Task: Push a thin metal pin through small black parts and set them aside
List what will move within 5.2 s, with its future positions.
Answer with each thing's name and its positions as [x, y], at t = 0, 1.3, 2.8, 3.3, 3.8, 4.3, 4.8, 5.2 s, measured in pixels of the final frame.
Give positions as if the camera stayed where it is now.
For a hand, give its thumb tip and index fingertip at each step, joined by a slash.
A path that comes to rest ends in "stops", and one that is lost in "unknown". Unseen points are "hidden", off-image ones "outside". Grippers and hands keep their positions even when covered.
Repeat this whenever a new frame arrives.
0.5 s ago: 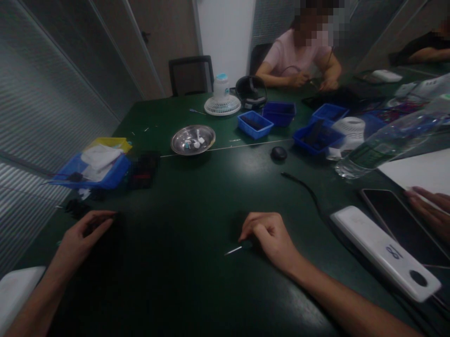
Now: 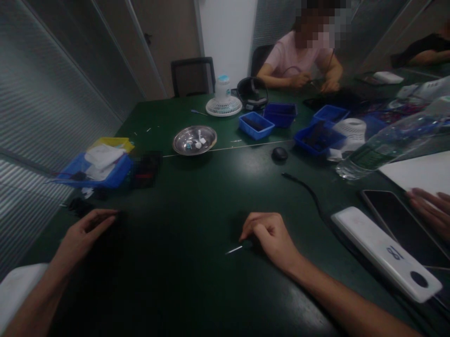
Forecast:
small screwdriver with thin metal pin: [244, 245] [243, 246] [237, 221] [240, 218] [241, 218] [236, 220] [230, 223] [241, 217]
small black plastic part: [117, 215] [117, 214] [207, 223] [209, 224] stops
left hand: [117, 216]/[115, 214] [116, 214]/[115, 212] [211, 228]/[218, 209] [213, 229]/[219, 210] stops
right hand: [250, 225]/[242, 244] [249, 226]/[241, 244] [249, 225]/[236, 220] [253, 222]/[240, 218] [254, 222]/[241, 218] [248, 225]/[233, 219] [235, 231]/[225, 216] [241, 223]/[234, 213]

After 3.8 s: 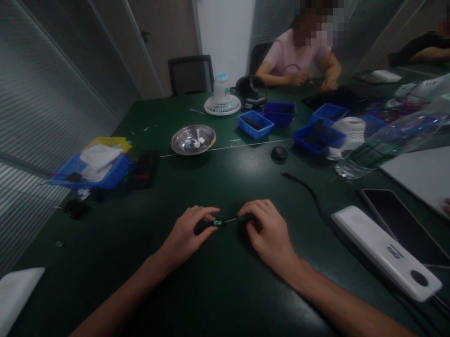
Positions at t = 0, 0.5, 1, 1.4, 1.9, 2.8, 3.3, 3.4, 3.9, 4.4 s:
small screwdriver with thin metal pin: [241, 218] [236, 221] [230, 223] [242, 217] [240, 229] [241, 246] [238, 252] [238, 252] [240, 259] [230, 275]
small black plastic part: [208, 225] [207, 225] [207, 224] [210, 227] [201, 257] [134, 229] hidden hidden hidden hidden
small black plastic part: hidden hidden hidden hidden hidden hidden [131, 238] [131, 236] [145, 235] [172, 267]
left hand: [212, 229]/[219, 211] [213, 230]/[219, 212] [212, 229]/[219, 213] [213, 232]/[220, 214] [201, 266]/[212, 251] [138, 235]/[143, 218] [135, 250]/[139, 226] [135, 250]/[139, 224] [143, 245]/[142, 225] [171, 280]/[176, 256]
right hand: [254, 223]/[241, 218] [249, 225]/[233, 220] [236, 232]/[225, 216] [241, 224]/[234, 213] [239, 239]/[235, 223] [241, 260]/[237, 237] [239, 267]/[232, 244] [239, 267]/[232, 244] [238, 270]/[231, 248] [233, 290]/[223, 265]

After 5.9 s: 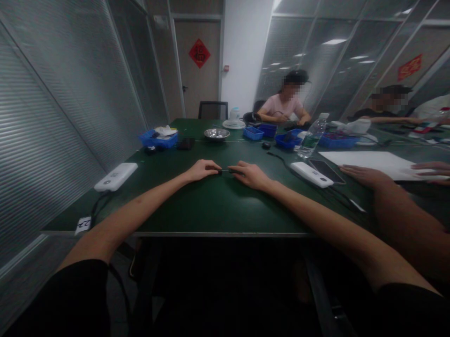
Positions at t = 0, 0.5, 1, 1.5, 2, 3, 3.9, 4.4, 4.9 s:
small black plastic part: [218, 171] [220, 173] [219, 172] [225, 175] [215, 168] [159, 155] hidden hidden hidden
small black plastic part: hidden hidden hidden hidden hidden hidden [157, 157] [204, 165] [218, 173]
left hand: [218, 173]/[221, 170] [218, 173]/[222, 171] [219, 174]/[224, 163] [228, 177]/[232, 175] [216, 170]/[219, 165] [159, 159]/[164, 155] [161, 156]/[157, 156] [206, 167]/[206, 164] [220, 176]/[222, 172]

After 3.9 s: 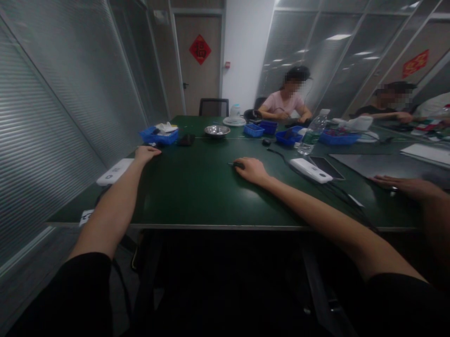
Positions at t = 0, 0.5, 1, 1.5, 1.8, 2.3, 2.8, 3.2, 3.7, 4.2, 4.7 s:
small screwdriver with thin metal pin: [238, 164] [237, 165] [235, 169] [234, 170] [234, 170] [232, 172] [235, 165] stops
small black plastic part: [158, 154] [204, 160] [217, 169] [219, 170] [219, 170] [220, 171] [221, 173] [221, 170] [202, 158] [168, 152] hidden
left hand: [161, 152]/[158, 152] [206, 162]/[207, 160] [220, 171]/[222, 168] [220, 172]/[222, 169] [220, 172]/[222, 169] [220, 174]/[222, 171] [221, 176]/[227, 163] [225, 174]/[226, 172] [204, 161]/[205, 158] [171, 153]/[171, 149] [166, 152]/[167, 151]
right hand: [237, 168]/[234, 163] [236, 170]/[232, 164] [237, 173]/[231, 168] [235, 175]/[228, 170] [236, 176]/[229, 170] [233, 177]/[226, 171] [234, 169]/[230, 163] [238, 166]/[238, 162] stops

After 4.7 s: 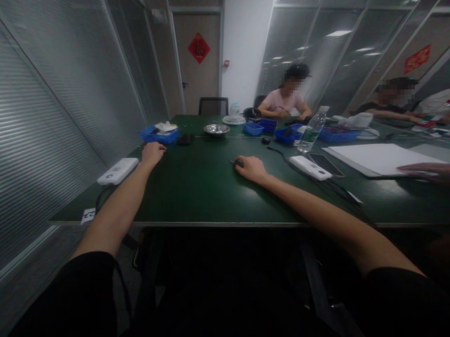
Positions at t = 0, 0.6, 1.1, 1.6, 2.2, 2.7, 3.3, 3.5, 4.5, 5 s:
small black plastic part: hidden [168, 152] [220, 167] [218, 166] [219, 166] [221, 167] [221, 168] [211, 161] [171, 153] hidden
left hand: [166, 152]/[167, 150] [170, 152]/[171, 151] [220, 168]/[224, 166] [217, 166]/[221, 165] [218, 166]/[222, 166] [219, 168]/[224, 159] [221, 170]/[226, 167] [211, 163]/[213, 161] [173, 150]/[171, 150] [173, 150]/[171, 151]
right hand: [237, 166]/[236, 162] [236, 166]/[236, 162] [232, 172]/[227, 165] [234, 171]/[230, 166] [233, 172]/[228, 166] [234, 169]/[230, 163] [236, 166]/[236, 162] stops

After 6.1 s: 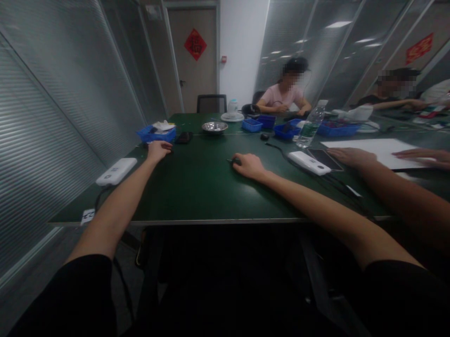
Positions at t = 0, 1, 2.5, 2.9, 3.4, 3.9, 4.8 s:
small black plastic part: [169, 150] [214, 161] [216, 164] [218, 166] [221, 167] [220, 165] [224, 171]
left hand: [174, 153]/[173, 147] [214, 164]/[216, 159] [217, 164]/[219, 164] [217, 166]/[218, 165] [218, 168]/[222, 163] [219, 167]/[221, 166] [222, 172]/[228, 170]
right hand: [234, 165]/[234, 160] [233, 167]/[231, 161] [233, 168]/[230, 165] [232, 169]/[227, 164] [229, 169]/[222, 163] [235, 162]/[235, 159] [233, 164]/[232, 160]

